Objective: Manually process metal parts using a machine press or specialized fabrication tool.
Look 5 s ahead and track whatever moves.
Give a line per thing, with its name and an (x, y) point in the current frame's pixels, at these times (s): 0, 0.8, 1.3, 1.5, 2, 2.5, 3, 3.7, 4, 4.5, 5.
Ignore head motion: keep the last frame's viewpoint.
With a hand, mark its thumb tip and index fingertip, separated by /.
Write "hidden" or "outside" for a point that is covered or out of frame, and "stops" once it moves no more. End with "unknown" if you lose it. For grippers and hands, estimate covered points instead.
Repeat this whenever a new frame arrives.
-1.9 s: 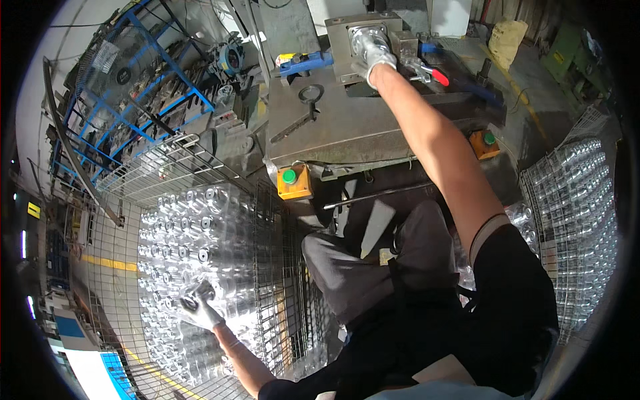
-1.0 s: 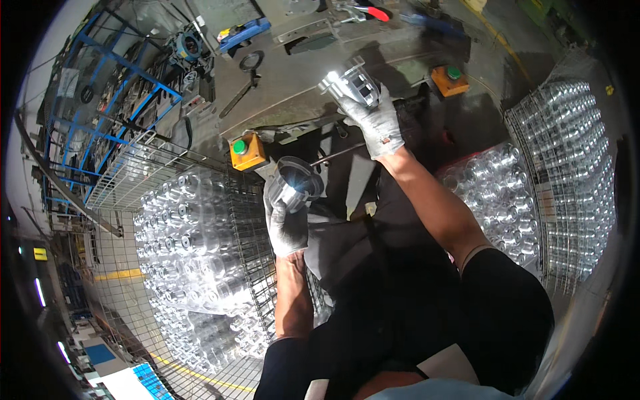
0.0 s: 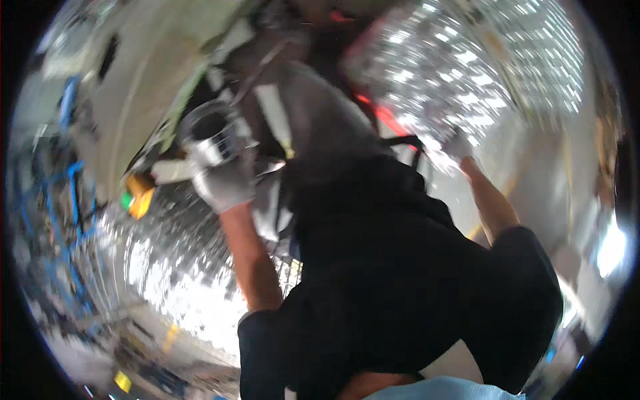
shiny metal housing: (213, 135) (93, 72) (99, 16) (103, 13) (94, 13) (87, 17) (87, 17) (87, 17) (87, 17) (93, 14) (90, 64)
shiny metal housing: hidden hidden hidden hidden hidden hidden hidden (174, 270) (174, 278) (181, 227) (208, 209)
left hand: (238, 134)/(211, 120) (89, 86)/(97, 59) (109, 26)/(111, 13) (105, 22)/(115, 14) (93, 20)/(110, 21) (153, 166)/(126, 172) (172, 202)/(150, 210) (174, 258)/(165, 274) (169, 280)/(168, 292) (180, 239)/(174, 224) (203, 235)/(196, 211)
right hand: (444, 140)/(452, 126) (419, 96)/(424, 79) (269, 38)/(266, 14) outside unknown

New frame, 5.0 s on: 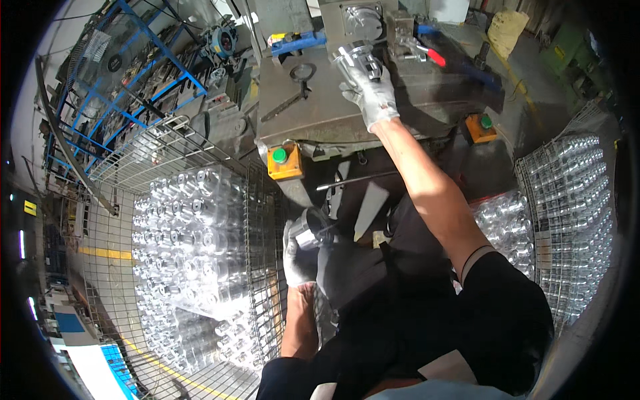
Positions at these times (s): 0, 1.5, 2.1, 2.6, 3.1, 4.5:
shiny metal housing: (359, 63) (439, 138) (453, 152) (531, 245) hidden hidden
shiny metal housing: (311, 229) (379, 209) (371, 210) (388, 202) (419, 180) (359, 28)
left hand: (291, 242)/(296, 221) (341, 221)/(348, 200) (330, 219)/(340, 203) (350, 200)/(362, 192) (364, 181)/(375, 175) (359, 34)/(369, 39)
right hand: (352, 71)/(363, 65) (424, 148)/(438, 130) (442, 157)/(448, 141) (523, 243)/(533, 248) (476, 270)/(487, 259) (434, 43)/(432, 41)

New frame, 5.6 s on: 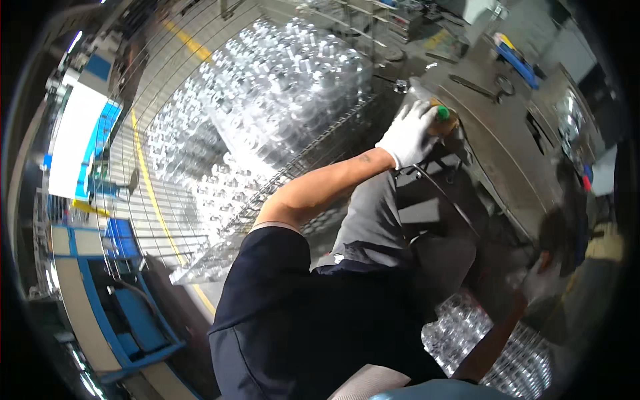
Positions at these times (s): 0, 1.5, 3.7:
shiny metal housing: hidden (282, 102) (510, 203)
left hand: (426, 138)/(428, 105) (285, 102)/(275, 89) (485, 173)/(497, 179)
right hand: (543, 257)/(558, 255) (559, 118)/(565, 131) (456, 345)/(467, 348)

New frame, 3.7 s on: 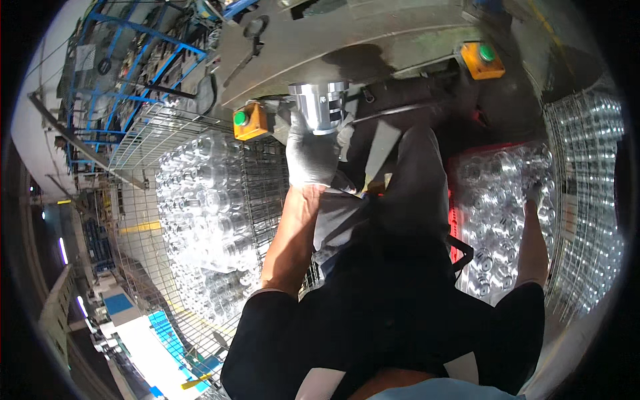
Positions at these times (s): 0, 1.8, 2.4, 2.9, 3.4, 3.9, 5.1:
shiny metal housing: (320, 106) outside outside outside outside outside outside
left hand: (292, 114)/(315, 96) outside outside (270, 130)/(244, 116) (273, 158)/(248, 154) (279, 199)/(268, 196) (213, 178)/(194, 183)
right hand: (527, 186)/(539, 177) outside outside (468, 60)/(478, 39) (443, 70)/(456, 47) outside outside

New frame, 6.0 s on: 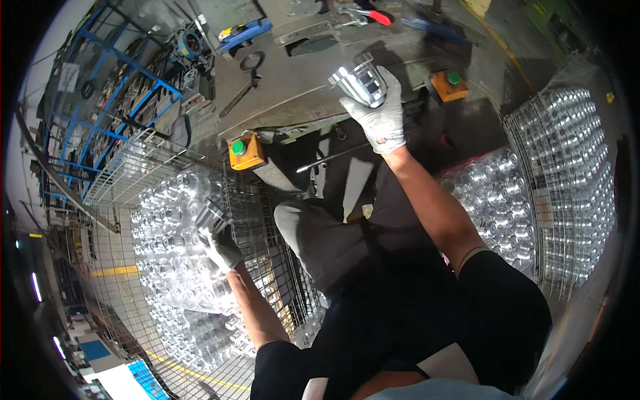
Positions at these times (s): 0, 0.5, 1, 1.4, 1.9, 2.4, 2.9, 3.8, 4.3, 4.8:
shiny metal housing: (360, 83) (483, 152) hidden hidden hidden hidden hidden hidden hidden hidden
shiny metal housing: (210, 220) (316, 182) (335, 163) (309, 111) (300, 20) (300, 2) (306, 4) (298, 3) stops
left hand: (208, 228)/(199, 221) (290, 199)/(296, 179) (300, 175)/(309, 159) (284, 124)/(302, 108) (280, 18)/(301, 12) (298, 18)/(310, 7) (313, 30)/(314, 21) (274, 153)/(245, 135) (260, 195)/(237, 186) (225, 230)/(216, 228)
right hand: (342, 102)/(376, 70) (471, 160)/(491, 148) (479, 201)/(479, 192) (482, 204)/(489, 189) (432, 164)/(438, 147) (400, 100)/(407, 78) outside (441, 82)/(448, 65) (433, 101)/(445, 80) (378, 21)/(384, 3)

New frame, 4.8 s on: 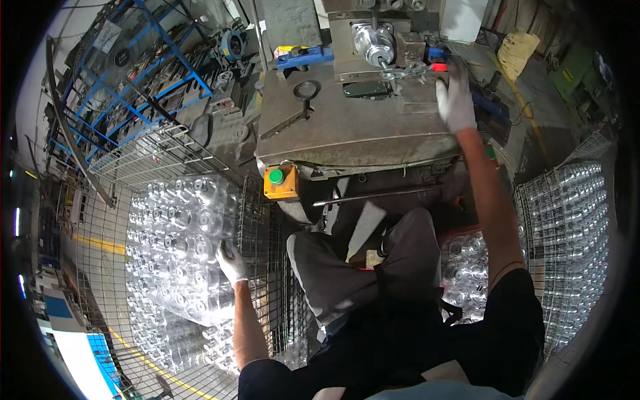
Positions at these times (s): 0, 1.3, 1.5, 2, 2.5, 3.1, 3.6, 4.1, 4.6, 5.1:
shiny metal housing: (375, 45) (370, 79) (374, 109) (421, 144) (439, 149) (400, 165) (355, 180) (345, 194) (353, 211) (326, 233)
shiny metal housing: hidden (196, 216) (218, 242) (281, 244) (309, 248) (350, 241) (342, 227) (344, 240) (358, 249) (356, 255)
left hand: (231, 245)/(222, 240) (196, 218)/(178, 218) (214, 250)/(202, 241) (261, 256)/(272, 236) (279, 248)/(297, 229) (359, 243)/(346, 201) (351, 228)/(323, 176) (357, 244)/(315, 185) (369, 253)/(326, 197) (369, 254)/(310, 199)
right hand: (439, 84)/(447, 67) (359, 79)/(383, 71) (372, 113)/(392, 94) (407, 149)/(429, 127) (421, 155)/(445, 138) (385, 176)/(417, 139) (360, 186)/(373, 147) (351, 209)/(375, 145) (377, 205)/(385, 171) (366, 220)/(356, 191)

